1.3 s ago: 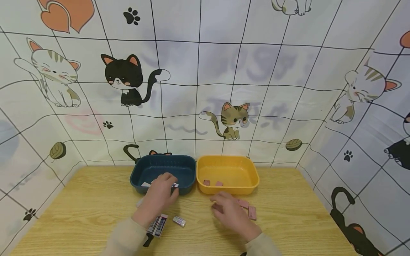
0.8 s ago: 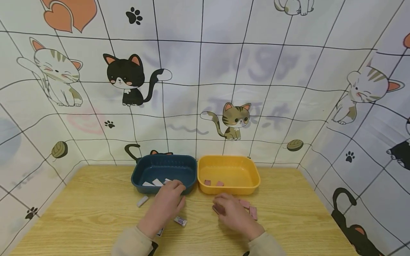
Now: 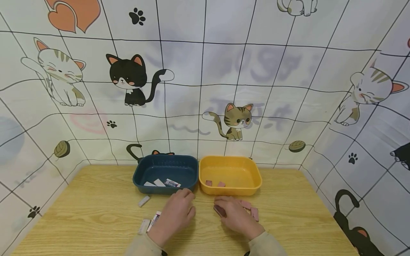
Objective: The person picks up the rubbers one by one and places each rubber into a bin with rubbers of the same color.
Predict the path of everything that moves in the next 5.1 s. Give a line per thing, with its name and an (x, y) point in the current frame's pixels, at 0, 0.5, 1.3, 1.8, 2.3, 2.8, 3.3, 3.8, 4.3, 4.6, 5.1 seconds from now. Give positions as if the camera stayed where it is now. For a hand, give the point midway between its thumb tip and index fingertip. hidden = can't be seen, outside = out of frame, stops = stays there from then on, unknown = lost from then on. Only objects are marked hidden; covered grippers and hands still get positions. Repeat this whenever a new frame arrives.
pink eraser with dark print: (220, 210) (220, 211) (220, 206) (224, 197) (231, 186) (234, 182) hidden hidden hidden hidden hidden
left hand: (196, 202) (199, 206) (203, 211) (208, 212) (212, 212) (217, 214) (216, 214) (217, 214) (212, 212) (206, 211) (196, 213)
right hand: (219, 211) (221, 213) (220, 206) (224, 199) (231, 190) (234, 183) (235, 182) (236, 178) (230, 182) (225, 189) (221, 194)

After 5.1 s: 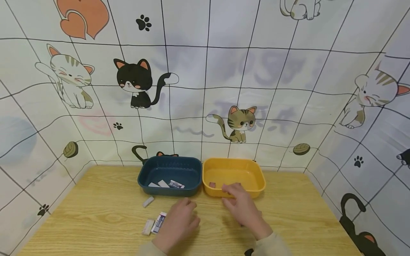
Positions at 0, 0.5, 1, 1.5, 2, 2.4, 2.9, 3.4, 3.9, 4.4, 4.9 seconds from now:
small white eraser: (182, 220) (182, 220) (187, 222) (185, 218) (184, 213) (185, 204) (189, 191) (191, 182) (190, 183) stops
left hand: (199, 214) (192, 221) (188, 223) (185, 220) (184, 215) (186, 202) (188, 190) (191, 182) (193, 180) (194, 179) (191, 180)
right hand: (224, 196) (221, 201) (218, 207) (215, 211) stops

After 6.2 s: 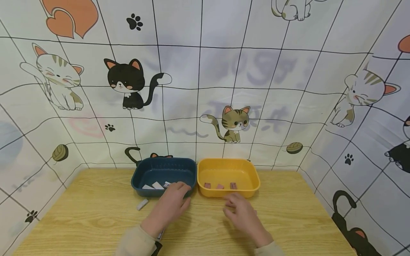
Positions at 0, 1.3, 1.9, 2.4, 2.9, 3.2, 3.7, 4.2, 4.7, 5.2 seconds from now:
long pink eraser: hidden (228, 202) (229, 204) (227, 206) (225, 205) (227, 200) (235, 189) (241, 182) stops
left hand: (193, 194) (205, 213) (206, 215) (204, 216) (204, 216) (208, 216) (215, 216) (218, 218) (221, 222) (223, 226)
right hand: (226, 204) (233, 211) (235, 211) (232, 210) (230, 208) (232, 203) (239, 194) (245, 185) (245, 183) (242, 182)

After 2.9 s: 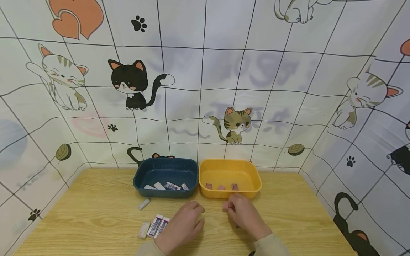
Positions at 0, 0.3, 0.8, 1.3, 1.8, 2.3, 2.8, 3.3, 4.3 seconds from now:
long pink eraser: (227, 206) (229, 201) (236, 190) (243, 183) (243, 181) (240, 182) (239, 184) hidden hidden
left hand: (206, 217) (210, 217) (217, 217) (219, 218) (222, 223) (224, 226) (225, 228) (222, 227) (198, 216)
right hand: (231, 209) (233, 204) (241, 195) (247, 186) (247, 184) (243, 183) (243, 184) (239, 185) (226, 194)

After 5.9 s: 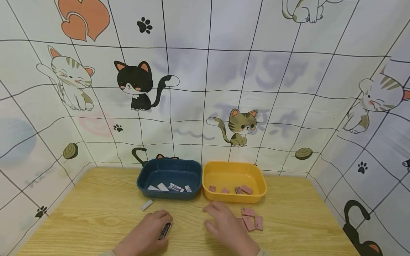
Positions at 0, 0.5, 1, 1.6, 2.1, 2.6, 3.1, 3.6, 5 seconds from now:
white eraser in blue printed sleeve: (165, 230) (164, 232) (166, 232) (169, 225) (173, 213) (177, 199) (182, 184) (188, 177) (198, 179)
left hand: (173, 232) (171, 235) (172, 234) (175, 225) (180, 213) (184, 199) (188, 185) (193, 177) (199, 183)

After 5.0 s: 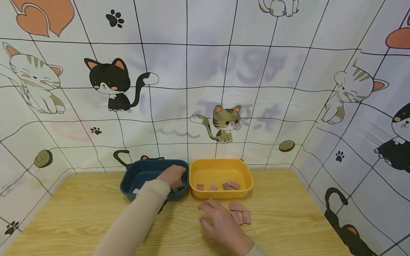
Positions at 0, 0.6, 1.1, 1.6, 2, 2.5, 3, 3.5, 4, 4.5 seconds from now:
left hand: (186, 182) (187, 178) (185, 175) (185, 182) (187, 188) (188, 196) (199, 206) (208, 215) (212, 221) (212, 222)
right hand: (201, 214) (203, 212) (211, 206) (220, 202) (224, 203) (228, 206) (227, 215) (229, 224) (231, 230) (229, 226)

